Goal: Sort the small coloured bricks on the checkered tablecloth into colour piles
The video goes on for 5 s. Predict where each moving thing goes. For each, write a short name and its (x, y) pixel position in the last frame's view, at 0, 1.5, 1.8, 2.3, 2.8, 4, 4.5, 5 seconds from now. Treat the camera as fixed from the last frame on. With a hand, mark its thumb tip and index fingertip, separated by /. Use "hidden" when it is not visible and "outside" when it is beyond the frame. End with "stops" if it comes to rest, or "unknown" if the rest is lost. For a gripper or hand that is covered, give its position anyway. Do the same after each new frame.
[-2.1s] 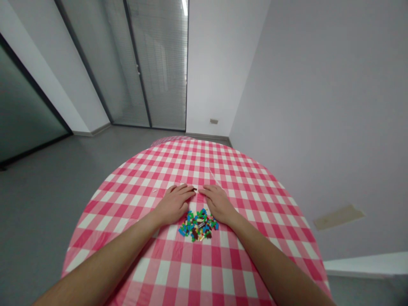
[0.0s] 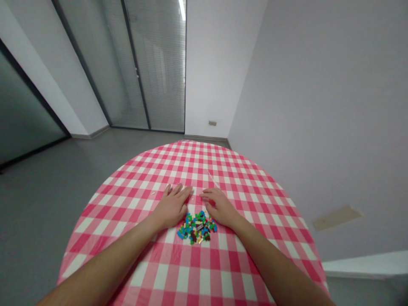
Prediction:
small blue brick: hidden hidden hidden hidden (216, 227) (214, 199) (214, 197) (214, 194)
left hand: (184, 205)/(193, 190) (180, 202)/(188, 188) (181, 202)/(188, 188) (179, 200)/(185, 189) stops
right hand: (207, 202)/(199, 197) (217, 195)/(213, 193) (216, 193)/(213, 191) (219, 193)/(211, 189) (217, 232)/(218, 225) (216, 195)/(213, 195) stops

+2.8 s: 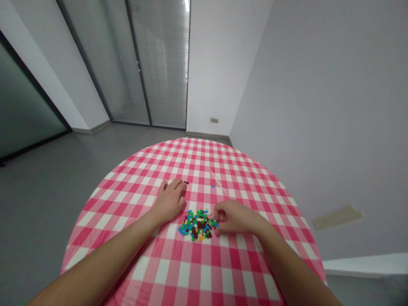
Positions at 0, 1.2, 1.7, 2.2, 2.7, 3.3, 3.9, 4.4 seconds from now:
small blue brick: (217, 224) (216, 197) (215, 195) (215, 192) (214, 191) stops
left hand: (180, 197)/(188, 186) (180, 197)/(188, 190) (180, 197)/(188, 189) (181, 198)/(187, 189) (181, 198)/(187, 189) (180, 198)/(186, 192) (181, 197)/(185, 198) (189, 213)/(194, 214)
right hand: (217, 229)/(219, 223) (217, 193)/(214, 192) (216, 193)/(213, 193) (216, 191)/(214, 194) (216, 191)/(214, 191) (216, 193)/(214, 193) (216, 191)/(211, 191) (212, 199)/(207, 199)

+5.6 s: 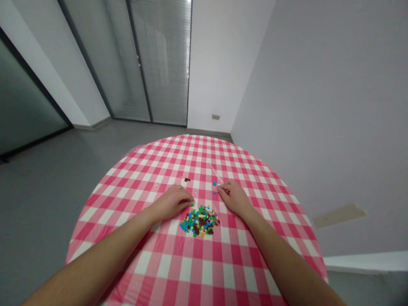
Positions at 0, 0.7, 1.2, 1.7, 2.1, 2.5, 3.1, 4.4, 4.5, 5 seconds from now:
small blue brick: hidden hidden hidden (193, 202) (193, 201) (193, 200) (199, 202) (215, 186) stops
left hand: (192, 203)/(194, 205) (192, 203)/(194, 204) (192, 203)/(195, 204) (190, 203)/(195, 203) (188, 202)/(195, 201) (189, 199)/(194, 193) (197, 201)/(196, 198) (190, 199)/(196, 202) (191, 202)/(196, 204) (193, 203)/(194, 206)
right hand: (218, 188)/(216, 191) (217, 189)/(213, 189) (218, 189)/(214, 190) (218, 187)/(216, 187) (219, 189)/(214, 188) (218, 188)/(213, 186) (201, 204)/(199, 204) (217, 187)/(216, 188) (218, 188)/(215, 189) (219, 189)/(214, 188)

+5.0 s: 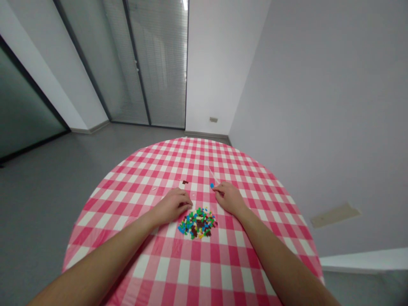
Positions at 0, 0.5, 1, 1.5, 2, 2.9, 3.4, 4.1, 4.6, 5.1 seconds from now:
small green brick: hidden hidden hidden hidden hidden hidden hidden (200, 203) (191, 203) (190, 203)
left hand: (192, 205)/(192, 208) (180, 193)/(185, 189) (178, 196)/(183, 199) (180, 199)/(185, 201) (182, 201)/(184, 205) (181, 201)/(185, 202) (186, 201)/(187, 204) (182, 197)/(189, 197) (186, 202)/(193, 200) (192, 205)/(194, 204)
right hand: (217, 191)/(212, 190) (205, 201)/(202, 202) (200, 211)/(198, 212) (205, 204)/(203, 205) (205, 203)/(203, 205) (205, 204)/(203, 204) (206, 203)/(202, 203) (208, 205)/(202, 205) (206, 211)/(197, 214) (208, 206)/(200, 210)

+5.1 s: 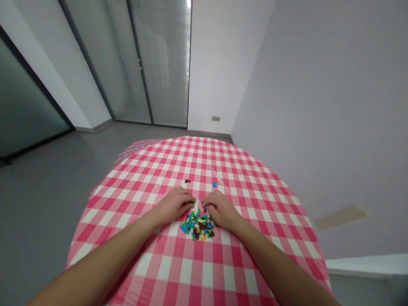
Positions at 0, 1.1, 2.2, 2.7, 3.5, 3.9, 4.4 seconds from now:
small green brick: (193, 202) (188, 198) stops
left hand: (194, 205)/(196, 204) (188, 198)/(189, 200) (187, 192)/(189, 196) (187, 191)/(185, 199) (187, 192)/(182, 201) (188, 192)/(181, 201) (188, 192)/(185, 200)
right hand: (210, 206)/(202, 210) (209, 209)/(205, 211) (212, 203)/(206, 201) (224, 190)/(220, 184) (224, 188)/(220, 183) (225, 187)/(219, 185) (223, 186)/(216, 185)

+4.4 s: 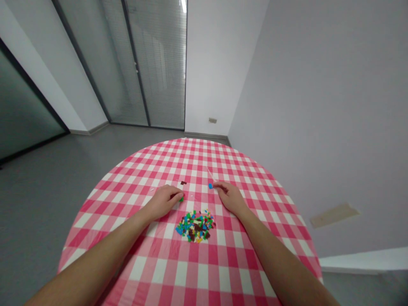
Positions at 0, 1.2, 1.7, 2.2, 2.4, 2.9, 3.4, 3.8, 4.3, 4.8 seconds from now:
left hand: (184, 193)/(181, 202) (190, 216)/(193, 221) (184, 208)/(185, 211) (173, 200)/(180, 198) (176, 198)/(181, 196) (176, 199)/(182, 197) (184, 202)/(188, 195) (182, 199)/(185, 201) (177, 197)/(180, 200) (172, 186)/(177, 181)
right hand: (219, 187)/(212, 186) (219, 188)/(213, 185) (219, 188)/(213, 184) (219, 188)/(213, 183) (219, 188)/(214, 183) (219, 188)/(213, 183) (219, 188)/(213, 183) (219, 188)/(213, 183) (201, 210)/(196, 209) (199, 212)/(196, 213)

